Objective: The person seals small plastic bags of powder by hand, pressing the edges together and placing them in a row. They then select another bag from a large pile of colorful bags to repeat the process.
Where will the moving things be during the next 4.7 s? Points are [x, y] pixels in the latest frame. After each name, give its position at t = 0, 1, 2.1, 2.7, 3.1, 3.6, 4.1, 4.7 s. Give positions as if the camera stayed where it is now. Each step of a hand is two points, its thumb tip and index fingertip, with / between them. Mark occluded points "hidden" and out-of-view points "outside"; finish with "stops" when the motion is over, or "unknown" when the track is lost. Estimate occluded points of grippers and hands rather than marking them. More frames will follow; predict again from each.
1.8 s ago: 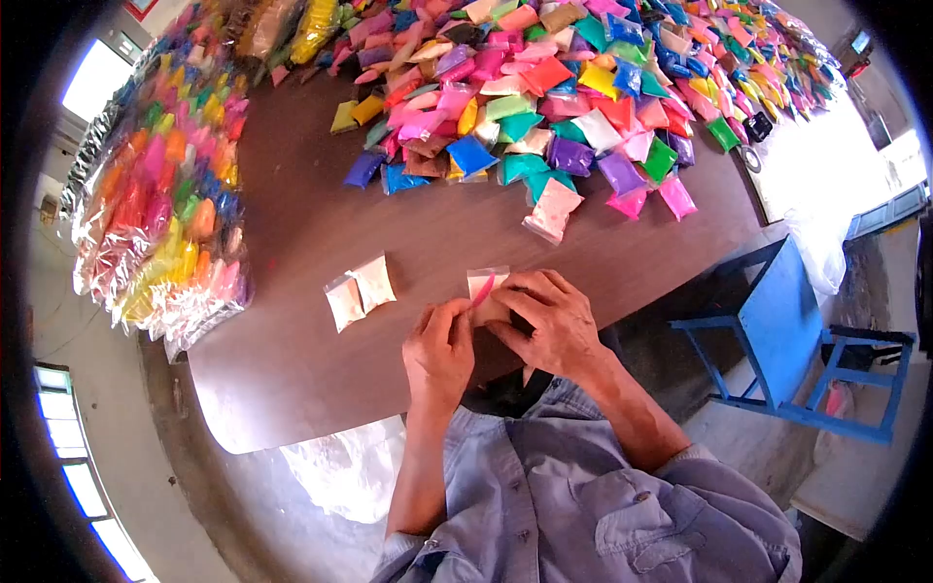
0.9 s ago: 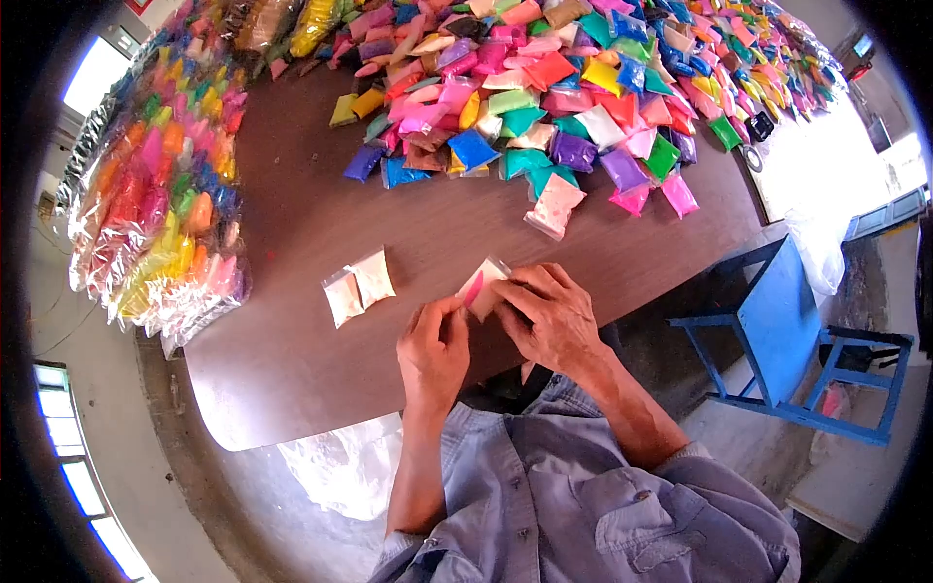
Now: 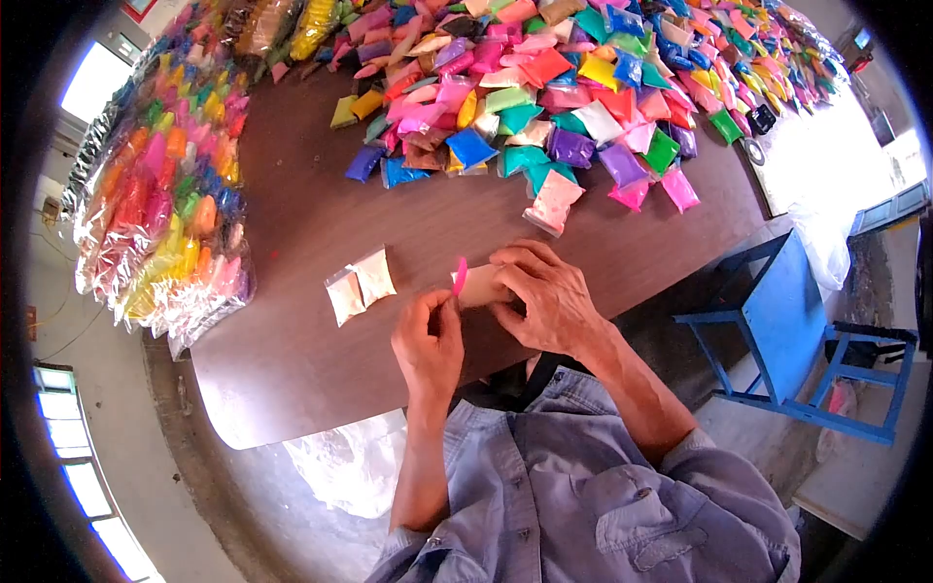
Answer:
pink plastic sculpting tool: [459, 278] [480, 285] [480, 294] [440, 286] [496, 291] [476, 285] [499, 279] [479, 293]
left hand: [448, 301]/[446, 297] [466, 307]/[465, 298] [461, 317]/[462, 309] [434, 310]/[429, 305] [483, 319]/[481, 308] [466, 307]/[464, 301] [487, 302]/[487, 291] [466, 314]/[467, 307]
right hand: [505, 306]/[504, 285] [494, 312]/[506, 281] [494, 307]/[507, 283] [504, 286]/[520, 281] [522, 282]/[529, 280] [511, 299]/[516, 286] stops

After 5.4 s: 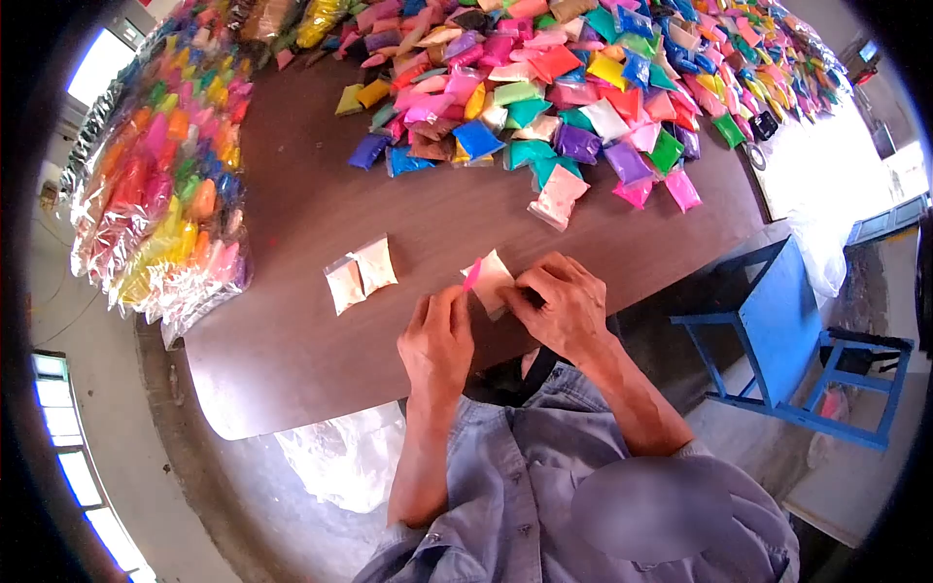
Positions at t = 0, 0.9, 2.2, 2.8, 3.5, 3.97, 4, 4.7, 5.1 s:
pink plastic sculpting tool: [471, 277] [485, 282] [471, 300] [468, 299] [475, 300] [464, 299] [465, 298] [447, 280] [273, 330]
small cream powder bag: [491, 284] [496, 286] [506, 309] [504, 299] stops
left hand: [462, 298]/[460, 291] [476, 305]/[472, 297] [465, 324]/[463, 315] [458, 322]/[459, 311] [467, 324]/[466, 315] [458, 323]/[459, 314] [458, 322]/[458, 313] [441, 305]/[440, 295] [278, 347]/[275, 344]
right hand: [508, 292]/[525, 287] [511, 293]/[512, 264] [523, 328]/[518, 292] [515, 327]/[518, 289] [512, 324]/[519, 285] [514, 323]/[518, 284] [513, 323]/[518, 284] [517, 324]/[521, 288] [527, 334]/[511, 306]

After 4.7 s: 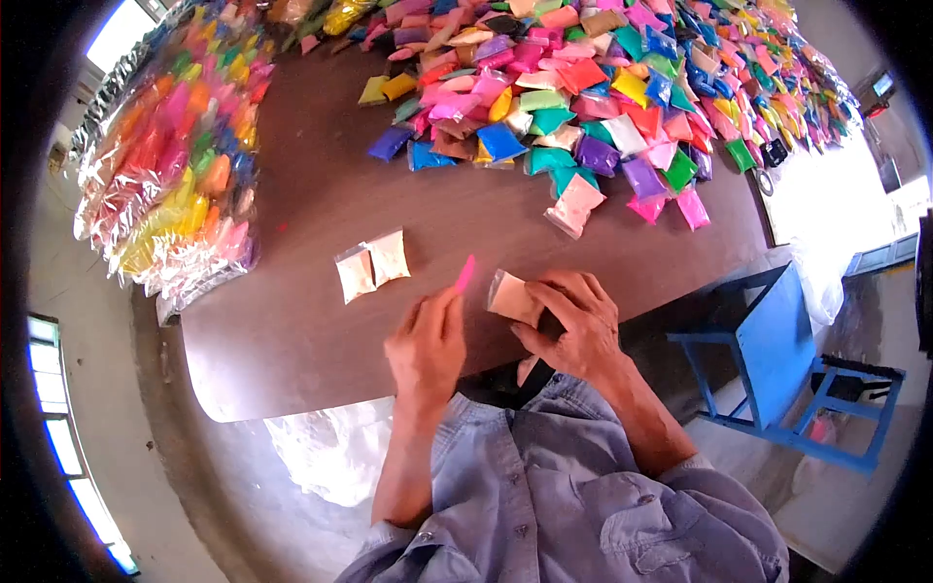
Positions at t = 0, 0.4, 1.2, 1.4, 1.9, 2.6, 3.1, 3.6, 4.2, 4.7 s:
pink plastic sculpting tool: [464, 277] [274, 314] [265, 317] [265, 316] [276, 317] [275, 315] [277, 317] stops
small cream powder bag: [513, 297] [511, 300] [425, 245] stops
small cream powder bag: [558, 136] [558, 136] [558, 136] [558, 136] [558, 136] [558, 136] [558, 136] [573, 138] [534, 240] [480, 299]
left hand: [455, 301]/[455, 291] [281, 332]/[278, 328] [276, 333]/[276, 329] [275, 333]/[275, 328] [279, 335]/[277, 328] [280, 334]/[278, 327] [280, 334]/[278, 328] [282, 335]/[278, 329] [324, 340]/[313, 330] [471, 298]/[468, 296]
right hand: [527, 326]/[534, 291] [537, 336]/[524, 307] [430, 272]/[424, 251] [427, 270]/[424, 252] [482, 221]/[489, 204] [591, 129]/[593, 127] [573, 135]/[578, 126] [583, 141]/[591, 127] [555, 255]/[559, 240] [499, 306]/[501, 282]

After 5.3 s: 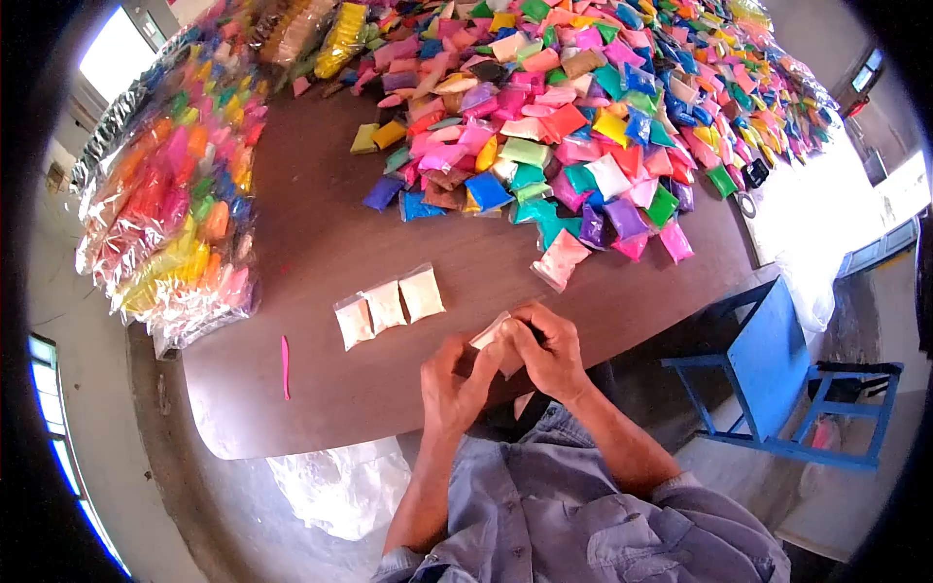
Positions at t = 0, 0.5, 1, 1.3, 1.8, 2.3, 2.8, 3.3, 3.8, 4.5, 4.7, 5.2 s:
left hand: [491, 345]/[483, 355] [489, 348]/[480, 366] [488, 350]/[482, 358] [500, 351]/[494, 363] [493, 344]/[483, 335] [479, 343]/[473, 346] [479, 348]/[471, 340] [494, 343]/[482, 335] [499, 348]/[498, 347] [504, 353]/[502, 348] [492, 357]/[485, 372] [491, 350]/[488, 356]
right hand: [510, 324]/[507, 328] [501, 329]/[502, 339] [502, 325]/[492, 334] [508, 322]/[494, 330] [503, 331]/[499, 334] [494, 336]/[490, 331] [488, 338]/[486, 333] [505, 330]/[502, 328] [510, 324]/[501, 324] [504, 332]/[492, 330] [504, 331]/[497, 333] [508, 326]/[500, 329]

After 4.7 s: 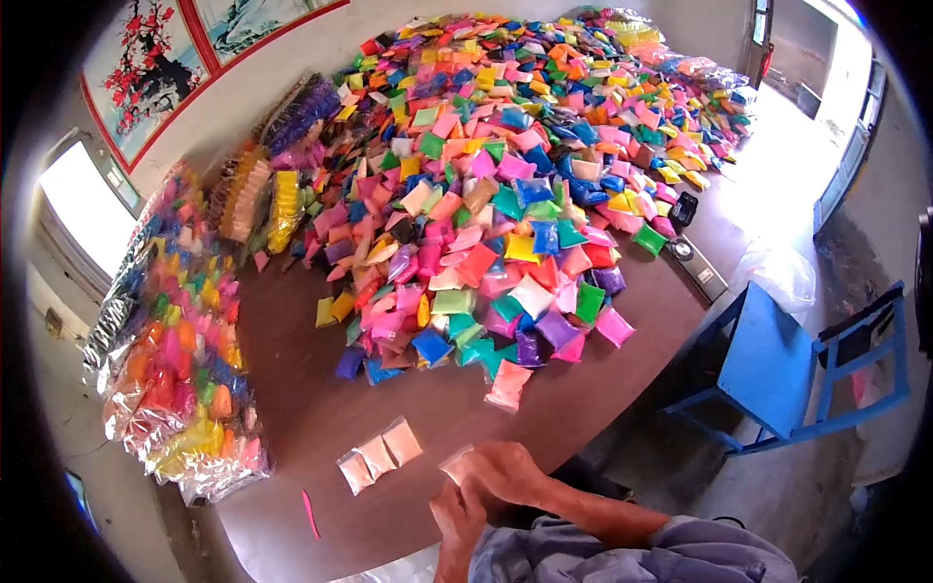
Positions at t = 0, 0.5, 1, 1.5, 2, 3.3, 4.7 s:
left hand: [468, 480]/[467, 493] [466, 475]/[468, 478] [453, 475]/[461, 475] [451, 472]/[461, 470] [452, 473]/[462, 474] [469, 476]/[470, 468] [471, 476]/[468, 482]

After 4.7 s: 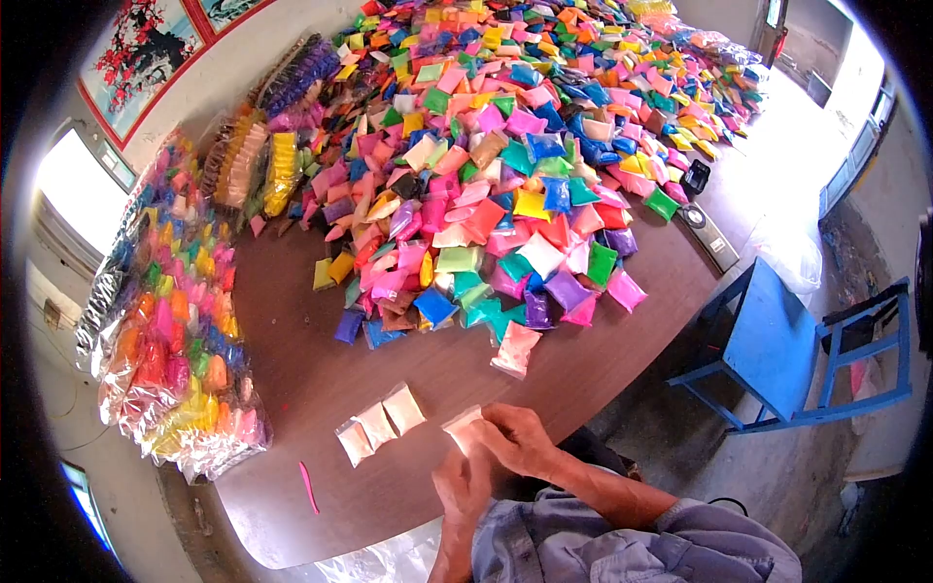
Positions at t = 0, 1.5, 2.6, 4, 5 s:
small cream powder bag: [466, 430] [463, 445] [473, 453] [534, 401] [529, 389]
left hand: [476, 446]/[472, 452] [453, 444]/[461, 443] [452, 444]/[457, 439] [522, 391]/[520, 396] [531, 388]/[529, 390]
right hand: [475, 425]/[476, 424] [471, 435]/[471, 430] [473, 428]/[478, 427] [542, 385]/[542, 383] [546, 373]/[544, 379]

